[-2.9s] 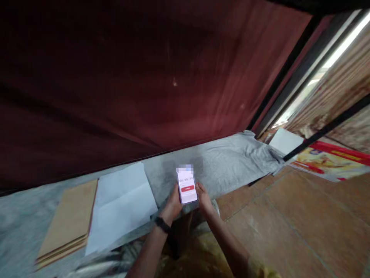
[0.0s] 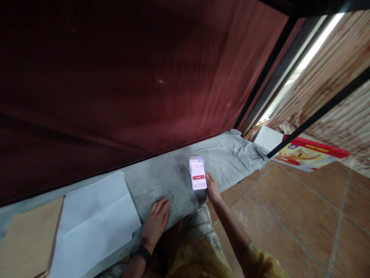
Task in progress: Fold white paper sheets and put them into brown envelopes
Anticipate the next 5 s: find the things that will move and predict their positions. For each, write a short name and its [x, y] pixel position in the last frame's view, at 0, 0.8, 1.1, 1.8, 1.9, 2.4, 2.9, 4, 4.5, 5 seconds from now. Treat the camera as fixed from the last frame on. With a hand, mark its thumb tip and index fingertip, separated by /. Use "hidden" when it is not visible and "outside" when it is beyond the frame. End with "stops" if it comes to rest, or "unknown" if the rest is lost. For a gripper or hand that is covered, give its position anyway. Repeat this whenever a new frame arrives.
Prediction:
smartphone with lilac case: [198, 173] [203, 170] [204, 170] [211, 165] [211, 165] [211, 167] hidden [211, 168] stops
left hand: [166, 209]/[171, 203] [166, 210]/[171, 203] [166, 210]/[171, 203] [166, 210]/[171, 203] [166, 210]/[171, 203] [162, 219]/[167, 210] [83, 247]/[85, 232] [77, 250]/[72, 234] [108, 255]/[101, 236] [127, 231]/[125, 214]
right hand: [205, 174]/[202, 177] [209, 170]/[208, 174] [210, 170]/[208, 174] [215, 164]/[215, 168] stops

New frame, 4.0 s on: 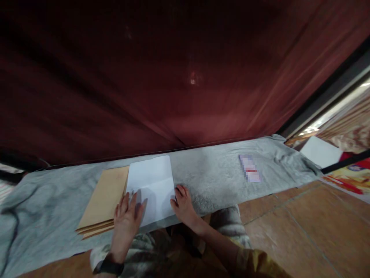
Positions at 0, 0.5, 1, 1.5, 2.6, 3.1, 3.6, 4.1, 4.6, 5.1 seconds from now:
creased white paper sheet: [151, 187] [151, 187] [151, 187] [151, 187] [149, 188] [172, 191] [186, 202] [199, 182] [198, 180] [199, 176]
left hand: [140, 205]/[137, 192] [158, 217]/[154, 201] [174, 203]/[172, 189] [171, 213]/[167, 198] [172, 213]/[169, 198] [145, 195]/[142, 191] [169, 194]/[167, 192] [186, 174]/[182, 171] [188, 173]/[184, 168] [200, 182]/[198, 171]
right hand: [173, 201]/[172, 190] [174, 204]/[172, 190] [181, 199]/[176, 191] [175, 185]/[170, 179] [170, 179]/[168, 181] [188, 178]/[188, 179] [204, 183]/[204, 184] [217, 170]/[216, 171] [205, 182]/[202, 173] [196, 188]/[193, 177]

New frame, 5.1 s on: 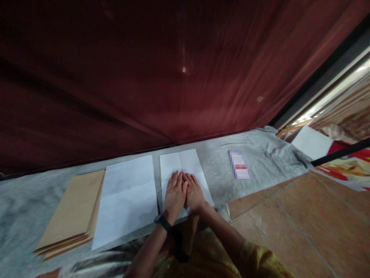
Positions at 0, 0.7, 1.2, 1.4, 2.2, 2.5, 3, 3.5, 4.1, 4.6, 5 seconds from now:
creased white paper sheet: [183, 178] [183, 182] [183, 182] [182, 183] [174, 139] [182, 174] [187, 195] [186, 198] [184, 182] stops
left hand: [183, 185]/[182, 172] [181, 192]/[170, 180] [164, 185]/[159, 181] [164, 182]/[159, 178] [151, 156]/[145, 155] [156, 174]/[155, 171] [160, 207]/[173, 196] [159, 210]/[172, 200] [165, 198]/[168, 197] [165, 190]/[164, 194] [167, 192]/[166, 182]
right hand: [181, 190]/[178, 178] [201, 184]/[202, 173] [206, 175]/[202, 172] [203, 175]/[200, 175] [203, 144]/[205, 146] [207, 160]/[204, 159] [212, 193]/[202, 189] [213, 197]/[202, 191] [207, 191]/[204, 188] [205, 184]/[206, 186] [205, 183]/[206, 175]

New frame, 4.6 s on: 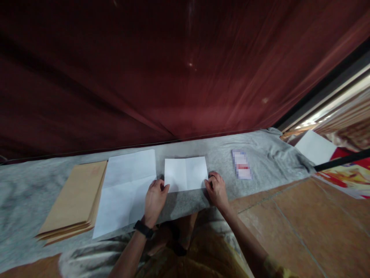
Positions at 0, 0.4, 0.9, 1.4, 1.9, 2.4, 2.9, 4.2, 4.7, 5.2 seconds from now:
left hand: [167, 185]/[165, 188] [168, 186]/[168, 177] [190, 183]/[190, 169] [184, 181]/[180, 169] [182, 184]/[175, 171] [182, 184]/[176, 171] [185, 179]/[183, 166] [177, 185]/[170, 175] [171, 180]/[166, 175] [173, 181]/[170, 181]
right hand: [207, 181]/[207, 183] [207, 180]/[208, 173] [184, 174]/[182, 165] [189, 177]/[188, 167] [203, 176]/[204, 165] [184, 178]/[181, 169] [189, 177]/[188, 166] [201, 176]/[207, 166] stops

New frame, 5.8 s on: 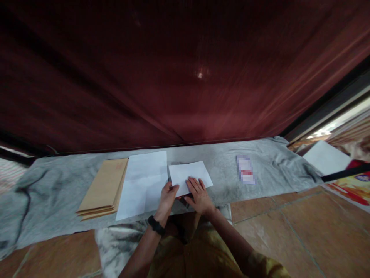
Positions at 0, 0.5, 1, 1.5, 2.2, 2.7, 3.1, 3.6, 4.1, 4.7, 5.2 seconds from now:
creased white paper sheet: [190, 177] [196, 164] [191, 173] [191, 174] [191, 174] [191, 174] [191, 175] [191, 174] [191, 174] [191, 176] [193, 184]
left hand: [180, 185]/[179, 184] [182, 177]/[182, 176] [177, 179]/[175, 168] [176, 180]/[171, 167] [194, 175]/[192, 167] [192, 175]/[192, 167] [193, 182]/[193, 172] [192, 173]/[192, 165] [191, 181]/[192, 172] [188, 168]/[188, 162] [191, 170]/[189, 170]
right hand: [186, 198]/[186, 181] [205, 170]/[200, 167] [202, 187]/[197, 189] [193, 193]/[188, 184] [194, 195]/[189, 188] [195, 197]/[189, 191] [196, 197]/[190, 192] [195, 196]/[189, 191] [195, 196]/[189, 192] [200, 191]/[195, 188] [198, 193]/[194, 189]

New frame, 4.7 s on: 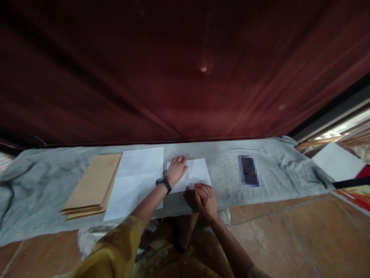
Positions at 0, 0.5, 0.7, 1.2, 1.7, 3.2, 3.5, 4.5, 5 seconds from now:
creased white paper sheet: [189, 175] [190, 184] [190, 185] [193, 161] [189, 167] [188, 177] stops
left hand: [186, 167]/[187, 161] [189, 169]/[186, 169] [188, 169]/[186, 172] [183, 161]/[179, 164] [170, 172]/[175, 173] [176, 184]/[172, 171] [176, 183]/[173, 173] [194, 200]/[196, 186] [188, 203]/[183, 187]
right hand: [197, 194]/[192, 189] [196, 195]/[191, 190] [197, 195]/[192, 190] [204, 173]/[201, 174] [204, 174]/[200, 170] [202, 181]/[204, 175] [202, 181]/[203, 175] [189, 194]/[186, 182] [192, 197]/[193, 181]

